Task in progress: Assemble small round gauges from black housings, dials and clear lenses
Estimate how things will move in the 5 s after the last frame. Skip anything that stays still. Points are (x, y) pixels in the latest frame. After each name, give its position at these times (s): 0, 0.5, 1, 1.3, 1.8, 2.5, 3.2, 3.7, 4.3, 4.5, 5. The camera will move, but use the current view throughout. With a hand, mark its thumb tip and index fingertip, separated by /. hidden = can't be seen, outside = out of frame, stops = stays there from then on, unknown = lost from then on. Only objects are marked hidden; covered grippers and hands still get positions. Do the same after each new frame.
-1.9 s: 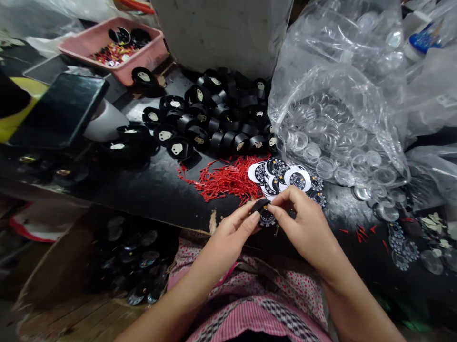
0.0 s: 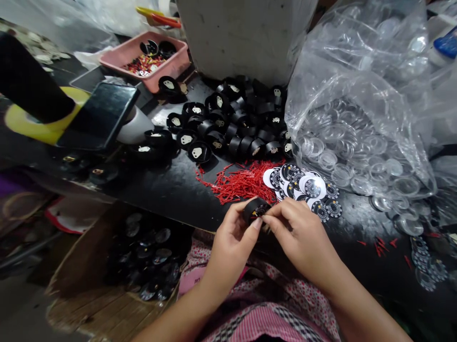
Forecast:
black round housing: (256, 212) (259, 212) (259, 211) (263, 212) (266, 213) (275, 225) hidden hidden hidden hidden hidden
black round housing: (199, 153) (199, 153) (199, 153) (199, 153) (199, 153) (199, 153) (199, 153) (223, 174) (261, 208) (253, 207) (268, 213)
printed gauge dial: (258, 213) (260, 213) (263, 213) (265, 213) (268, 213) (276, 228) hidden hidden hidden hidden hidden
printed gauge dial: hidden hidden hidden hidden hidden hidden hidden (315, 186) (286, 212) (279, 211) (273, 218)
clear round lens: hidden hidden hidden (330, 159) (327, 168) (276, 228) hidden hidden hidden hidden hidden
left hand: (259, 217)/(258, 206) (260, 219)/(260, 201) (259, 213)/(260, 201) (257, 214)/(259, 197) (259, 209)/(264, 200) (280, 229)/(278, 203) (184, 239)/(183, 215) unknown
right hand: (267, 217)/(268, 227) (268, 221)/(270, 229) (272, 213)/(270, 220) (321, 165)/(321, 159) (320, 170)/(325, 162) (285, 198)/(279, 213) (261, 213)/(258, 221) (303, 203)/(299, 199) (293, 210)/(283, 190) (289, 206)/(284, 196) (276, 208)/(277, 206)

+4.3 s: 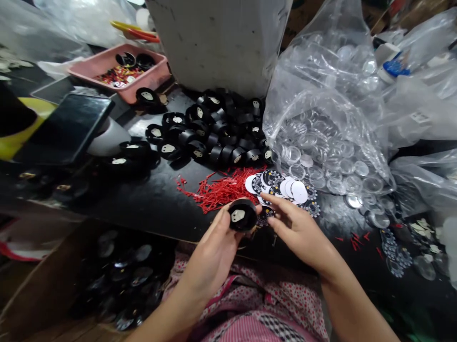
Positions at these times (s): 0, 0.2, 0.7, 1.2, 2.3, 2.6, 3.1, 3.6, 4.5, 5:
black round housing: (241, 215) (233, 215) (249, 219) (234, 234) (218, 224) (211, 223) (235, 218) (233, 225) (239, 220) (244, 221)
printed gauge dial: (266, 217) (258, 216) (253, 224) (236, 236) (218, 225) (211, 224) (236, 217) hidden hidden (246, 221)
left hand: (224, 208)/(243, 205) (224, 210)/(236, 198) (247, 224)/(251, 208) (235, 236)/(237, 223) (215, 225)/(220, 214) (208, 225)/(213, 209) (235, 221)/(236, 208) (237, 232)/(235, 217) (237, 223)/(240, 210) (235, 219)/(241, 206)
right hand: (272, 214)/(262, 195) (267, 211)/(263, 202) (255, 213)/(256, 211) (255, 227)/(248, 224) (240, 221)/(243, 228) (241, 222)/(245, 228) (242, 223)/(242, 231) (243, 231)/(245, 243) (251, 220)/(250, 226) (300, 173)/(297, 164)

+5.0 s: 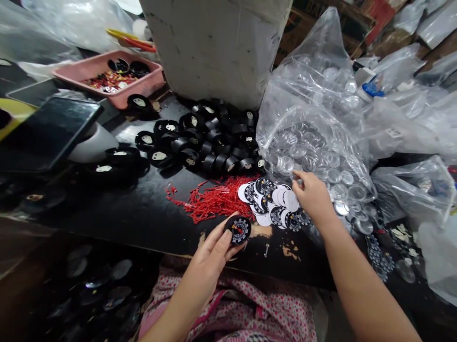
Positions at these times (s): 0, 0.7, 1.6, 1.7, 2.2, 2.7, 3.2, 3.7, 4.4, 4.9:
black round housing: (238, 230) (241, 239) hidden hidden hidden hidden hidden hidden hidden hidden
black round housing: (139, 104) (139, 104) (139, 104) (139, 104) (139, 104) (139, 99) (232, 224) (235, 236) (226, 226) (240, 228)
printed gauge dial: (239, 230) (242, 242) hidden hidden hidden hidden hidden hidden hidden hidden
printed gauge dial: hidden hidden hidden hidden hidden hidden hidden (292, 201) (249, 227) (245, 233)
clear round lens: (296, 177) (242, 242) hidden hidden hidden hidden hidden hidden hidden hidden
left hand: (229, 228)/(235, 215) (247, 239)/(248, 219) (123, 203)/(116, 176) (139, 168)/(133, 150) (136, 140)/(145, 132) (160, 105)/(155, 90) (231, 238)/(227, 205) (236, 235)/(239, 226) (212, 215)/(232, 210) (237, 233)/(241, 215)
right hand: (292, 182)/(289, 172) (245, 223)/(241, 225) (217, 252)/(216, 265) (222, 251)/(222, 265) (220, 256)/(221, 271) (223, 253)/(221, 265) (238, 226)/(243, 226) (282, 212)/(281, 203) (252, 230)/(249, 222) (248, 223)/(252, 224)

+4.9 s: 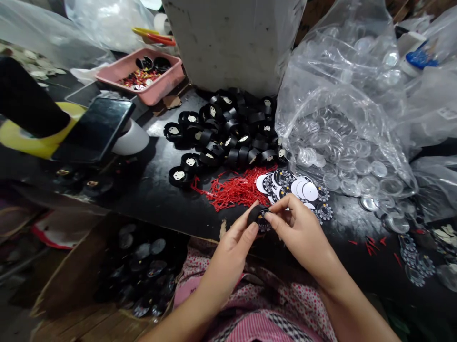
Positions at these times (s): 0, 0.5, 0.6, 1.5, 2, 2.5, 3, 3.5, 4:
black round housing: (258, 218) (249, 235) (235, 229) (248, 213) (250, 218) (247, 216) (255, 216) (254, 213) (258, 232)
printed gauge dial: (264, 222) (251, 238) (237, 229) (251, 212) (253, 214) (256, 216) (258, 217) (256, 214) (259, 234)
red gauge needle: hidden hidden (265, 209) (252, 218) (252, 218) (252, 218) (256, 218) (255, 214) hidden
clear round lens: hidden hidden hidden hidden hidden hidden hidden (299, 181) (259, 234)
left hand: (256, 222)/(259, 205) (251, 239)/(252, 222) (240, 232)/(241, 217) (248, 216)/(248, 201) (252, 226)/(252, 212) (251, 222)/(252, 204) (251, 218)/(251, 204) (247, 210)/(257, 203) (266, 230)/(268, 208)
right hand: (266, 213)/(271, 214) (270, 231)/(261, 226) (270, 217)/(265, 216) (257, 219)/(257, 227) (260, 224)/(263, 237) (260, 220)/(257, 222) (278, 191)/(276, 195) (298, 179)/(296, 173) (263, 202)/(264, 223)

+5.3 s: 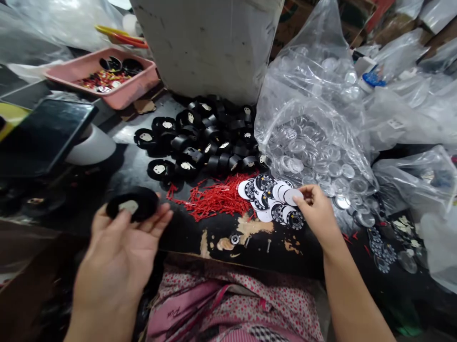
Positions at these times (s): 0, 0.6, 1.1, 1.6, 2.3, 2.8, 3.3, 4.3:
black round housing: hidden (228, 223) (239, 225) (243, 229) (217, 242) (213, 229) (227, 224) (231, 233)
printed gauge dial: (293, 197) (248, 225) (242, 232) (244, 235) (215, 244) (207, 230) (223, 225) hidden
right hand: (293, 196)/(295, 191) (254, 225)/(251, 216) (247, 220)/(249, 218) (249, 222)/(255, 222) (250, 219)/(251, 220) (238, 231)/(240, 232) (238, 232)/(239, 240) (239, 239)/(244, 253)

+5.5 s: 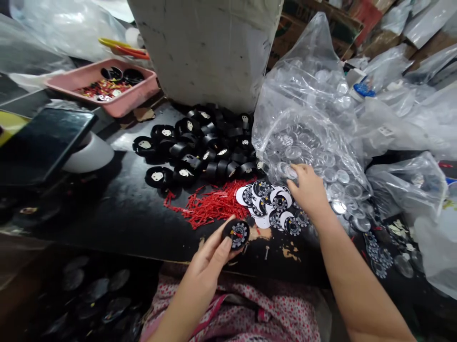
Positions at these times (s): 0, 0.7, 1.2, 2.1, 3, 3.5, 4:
black round housing: (236, 234) (240, 245) (180, 280) hidden hidden hidden hidden
black round housing: (158, 178) (158, 178) (158, 178) (216, 248) (234, 226) (238, 234) (229, 252)
printed gauge dial: (239, 234) (241, 248) hidden hidden hidden hidden hidden
printed gauge dial: hidden hidden hidden hidden (245, 233) (242, 239) (231, 254)
clear round lens: (290, 173) (241, 248) hidden hidden hidden hidden hidden
left hand: (227, 237)/(231, 219) (244, 245)/(246, 223) (183, 280)/(189, 255) (219, 253)/(220, 228) (222, 224)/(232, 213) (236, 236)/(243, 220) (234, 257)/(236, 239)
right hand: (288, 182)/(284, 173) (242, 221)/(242, 233) (227, 230)/(227, 241) (226, 234)/(226, 236) (253, 225)/(241, 216) (245, 226)/(244, 225) (262, 243)/(256, 241)

